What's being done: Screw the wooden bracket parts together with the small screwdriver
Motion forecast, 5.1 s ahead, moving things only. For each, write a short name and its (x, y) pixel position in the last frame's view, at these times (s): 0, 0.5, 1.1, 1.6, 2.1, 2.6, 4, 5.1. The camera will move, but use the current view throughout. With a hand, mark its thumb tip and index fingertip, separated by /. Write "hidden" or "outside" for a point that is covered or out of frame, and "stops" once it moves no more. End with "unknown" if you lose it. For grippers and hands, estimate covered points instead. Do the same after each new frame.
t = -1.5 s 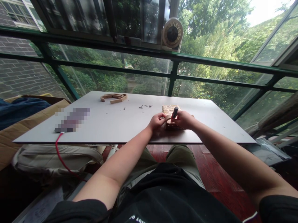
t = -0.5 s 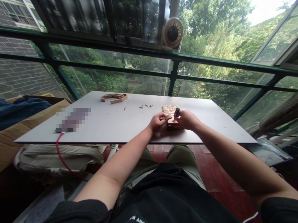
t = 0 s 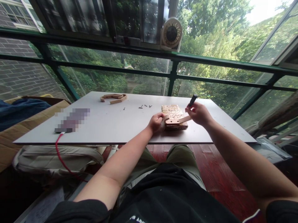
small black-handled screwdriver: (191, 103) (195, 114) (195, 121) (195, 121) (195, 121) (194, 120) (197, 120) (200, 119)
left hand: (163, 120)/(165, 120) (157, 116)/(160, 116) (143, 112)/(140, 108) (142, 114)/(143, 112) (143, 114)/(146, 115) (142, 114)/(145, 114) (147, 117)/(149, 117) (149, 117)/(150, 117)
right hand: (186, 109)/(186, 109) (188, 120)/(190, 120) (189, 125)/(190, 125) (189, 125)/(190, 126) (189, 125)/(190, 126) (188, 125)/(189, 126) (192, 122)/(195, 119) (195, 121)/(198, 119)

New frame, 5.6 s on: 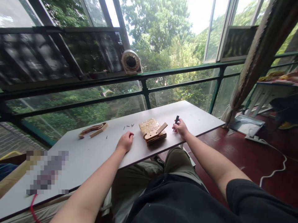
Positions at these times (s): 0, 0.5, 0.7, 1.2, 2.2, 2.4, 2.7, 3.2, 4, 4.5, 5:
small black-handled screwdriver: (176, 121) (176, 121) (176, 121) (176, 122) (173, 112) (167, 114) (165, 117) (161, 116) (156, 119) stops
small dark screw: hidden hidden (131, 128) (156, 128) (157, 133) (158, 133) (158, 132) (158, 131) hidden hidden hidden
left hand: (133, 136)/(134, 135) (131, 134)/(132, 133) (132, 129)/(131, 128) (158, 129)/(157, 129) (159, 134)/(156, 133) stops
right hand: (174, 124)/(176, 121) (174, 123)/(175, 122) (174, 122)/(175, 122) (175, 123)/(176, 123) (170, 114)/(173, 112) (164, 118)/(168, 114) (163, 121)/(165, 116) (161, 121)/(160, 115) (157, 124)/(154, 119) (158, 124)/(155, 121) (157, 124)/(156, 123)

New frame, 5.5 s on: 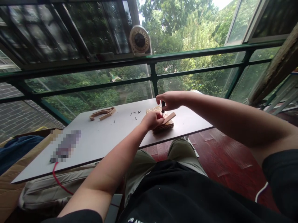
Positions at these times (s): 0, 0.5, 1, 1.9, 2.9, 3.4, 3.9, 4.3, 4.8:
left hand: (164, 120)/(160, 122) (164, 120)/(162, 122) (164, 121)/(163, 123) (164, 121)/(165, 123) (163, 119)/(163, 120) (164, 117)/(161, 118) (163, 118)/(162, 119) (163, 118)/(164, 117) (163, 118)/(165, 116)
right hand: (164, 109)/(159, 105) (161, 107)/(163, 108) (161, 108)/(163, 107) (160, 111)/(165, 108) (162, 108)/(162, 108) (160, 109)/(164, 108) (164, 110)/(162, 111) (161, 112)/(162, 110) (162, 111)/(165, 111)

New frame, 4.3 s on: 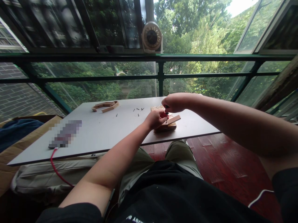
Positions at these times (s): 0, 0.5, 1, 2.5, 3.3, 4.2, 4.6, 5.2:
right hand: (167, 111)/(168, 110) (168, 111)/(170, 111) (168, 111)/(170, 112) (169, 109)/(163, 107) (163, 107)/(171, 108) (171, 106)/(167, 108) (173, 107)/(168, 109) (172, 109)/(169, 110)

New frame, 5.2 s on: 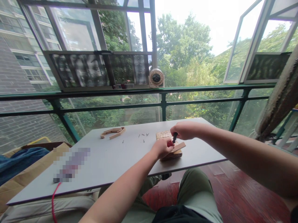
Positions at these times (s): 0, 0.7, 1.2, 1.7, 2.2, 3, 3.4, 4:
right hand: (179, 137)/(175, 138) (175, 137)/(176, 137) (176, 137)/(171, 135) (175, 137)/(177, 136) (176, 133)/(176, 132) (175, 133)/(173, 132) stops

